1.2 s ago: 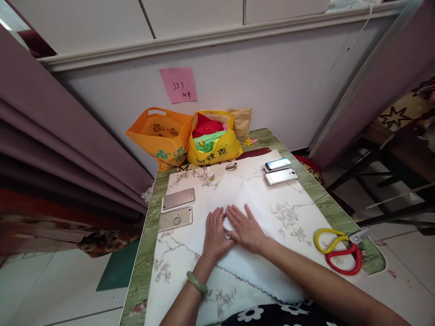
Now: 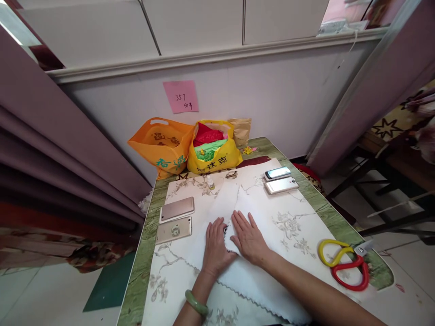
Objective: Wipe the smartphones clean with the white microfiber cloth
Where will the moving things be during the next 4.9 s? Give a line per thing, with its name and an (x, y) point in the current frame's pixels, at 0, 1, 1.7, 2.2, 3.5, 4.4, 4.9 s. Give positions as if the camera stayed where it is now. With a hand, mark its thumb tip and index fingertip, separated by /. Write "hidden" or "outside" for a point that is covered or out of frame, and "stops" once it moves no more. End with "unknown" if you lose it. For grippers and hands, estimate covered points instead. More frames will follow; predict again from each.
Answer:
white microfiber cloth: (250, 266) (256, 263) (258, 263) (262, 265) (262, 262) (268, 252) (242, 249)
white smartphone with black screen: (230, 227) (238, 230) (239, 229) (240, 230) (237, 235) (253, 225) (227, 232)
left hand: (231, 247)/(230, 227) (235, 243)/(230, 226) (236, 244)/(229, 226) (241, 244)/(231, 229) (235, 242)/(233, 240) (253, 225)/(255, 224) (226, 235)/(227, 230)
right hand: (233, 233)/(234, 213) (239, 215)/(239, 201) (246, 212)/(250, 197) (249, 213)/(248, 206) (248, 224)/(245, 221) (257, 213)/(254, 212) (236, 226)/(235, 230)

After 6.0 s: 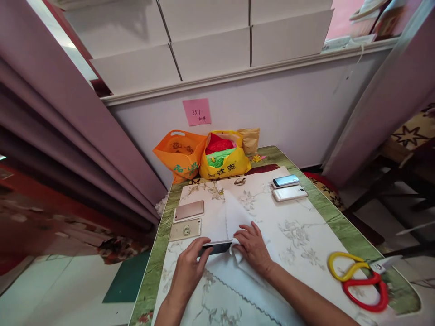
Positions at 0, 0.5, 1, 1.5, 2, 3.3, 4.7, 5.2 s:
white microfiber cloth: (241, 264) (257, 268) (266, 267) (259, 261) (261, 269) (261, 256) (266, 263) (256, 267)
white smartphone with black screen: (217, 247) (218, 253) (248, 233) (240, 240) hidden (239, 230) (248, 222) (237, 206)
left hand: (210, 248)/(210, 242) (211, 254)/(211, 251) (243, 231)/(243, 231) (226, 224)/(234, 230) (228, 225)/(233, 226) (234, 231)/(236, 228) (246, 211)/(247, 218) (233, 206)/(237, 215)
right hand: (235, 242)/(233, 242) (264, 216)/(257, 217) (263, 223)/(254, 214) (240, 237)/(237, 217) (232, 244)/(229, 223) (251, 206)/(249, 198) (253, 210)/(251, 221) (255, 221)/(248, 220)

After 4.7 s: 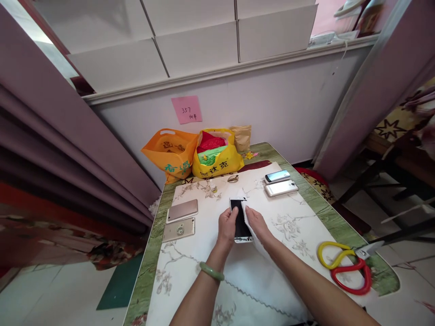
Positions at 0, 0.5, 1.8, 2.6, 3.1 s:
white microfiber cloth: (258, 258) (249, 262) (249, 262) (244, 258) hidden
white smartphone with black screen: (240, 219) (229, 204) (234, 216) (222, 209) (230, 225)
left hand: (238, 208)/(239, 215) (225, 204)/(230, 213) (234, 209)/(231, 220) (219, 209)/(222, 216) (226, 219)/(227, 210)
right hand: (245, 207)/(243, 218) (247, 217)/(241, 217) (243, 217)/(239, 223) (239, 226)/(236, 229) unknown

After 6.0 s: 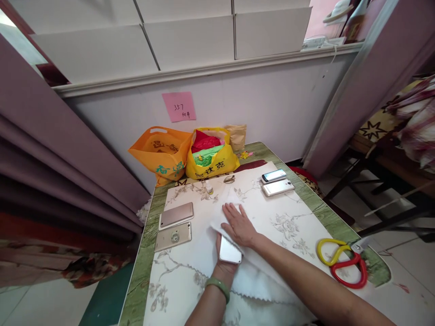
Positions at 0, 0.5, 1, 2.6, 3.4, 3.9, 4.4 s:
white microfiber cloth: (253, 254) (250, 261) (246, 263) (250, 264) (253, 263) (261, 255) (252, 262)
white smartphone with black screen: (230, 247) (229, 251) hidden (232, 251) (230, 246) (233, 240) (239, 252)
left hand: (222, 227)/(231, 218) (222, 231)/(231, 221) (220, 237)/(226, 226) (224, 227)/(233, 220) (225, 227)/(233, 218) (228, 225)/(241, 221) (240, 228)/(244, 226)
right hand: (223, 227)/(223, 209) (220, 237)/(218, 217) (224, 256)/(219, 233) (226, 231)/(223, 215) (226, 227)/(227, 210) (265, 216)/(256, 211) (233, 222)/(227, 215)

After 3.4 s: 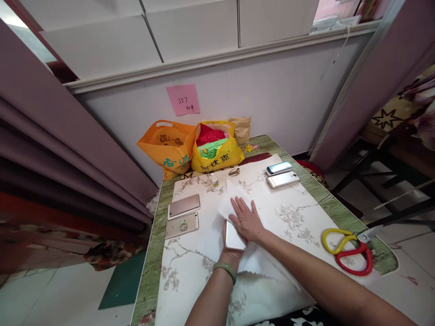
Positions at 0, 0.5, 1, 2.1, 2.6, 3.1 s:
white microfiber cloth: (257, 249) (264, 241) (255, 247) (279, 239) (257, 242) (255, 241)
white smartphone with black screen: (235, 234) (237, 228) (243, 239) (241, 223) hidden hidden
left hand: (230, 216)/(237, 208) (232, 214)/(245, 210) (244, 216)/(247, 215) (235, 214)/(243, 210) (235, 217)/(244, 211) (234, 221)/(241, 213)
right hand: (230, 216)/(231, 200) (268, 205)/(260, 201) (237, 210)/(231, 204) (289, 198)/(274, 204) (253, 217)/(246, 213) (225, 234)/(222, 212)

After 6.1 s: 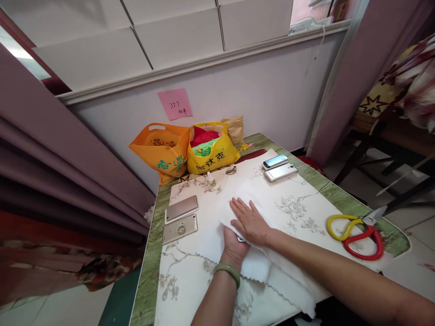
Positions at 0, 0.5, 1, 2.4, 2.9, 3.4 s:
white microfiber cloth: (257, 246) (259, 238) (256, 243) (252, 238) (265, 240) (254, 241)
white smartphone with black screen: (240, 235) (241, 225) hidden hidden (242, 223) (238, 236)
left hand: (232, 215)/(239, 206) (234, 210)/(242, 202) (227, 218)/(231, 207) (230, 213)/(236, 206) (233, 212)/(241, 205) (232, 215)/(236, 205)
right hand: (232, 222)/(230, 204) (226, 203)/(227, 191) (224, 226)/(220, 210) (220, 220)/(216, 214) (235, 206)/(233, 197) (227, 225)/(221, 212)

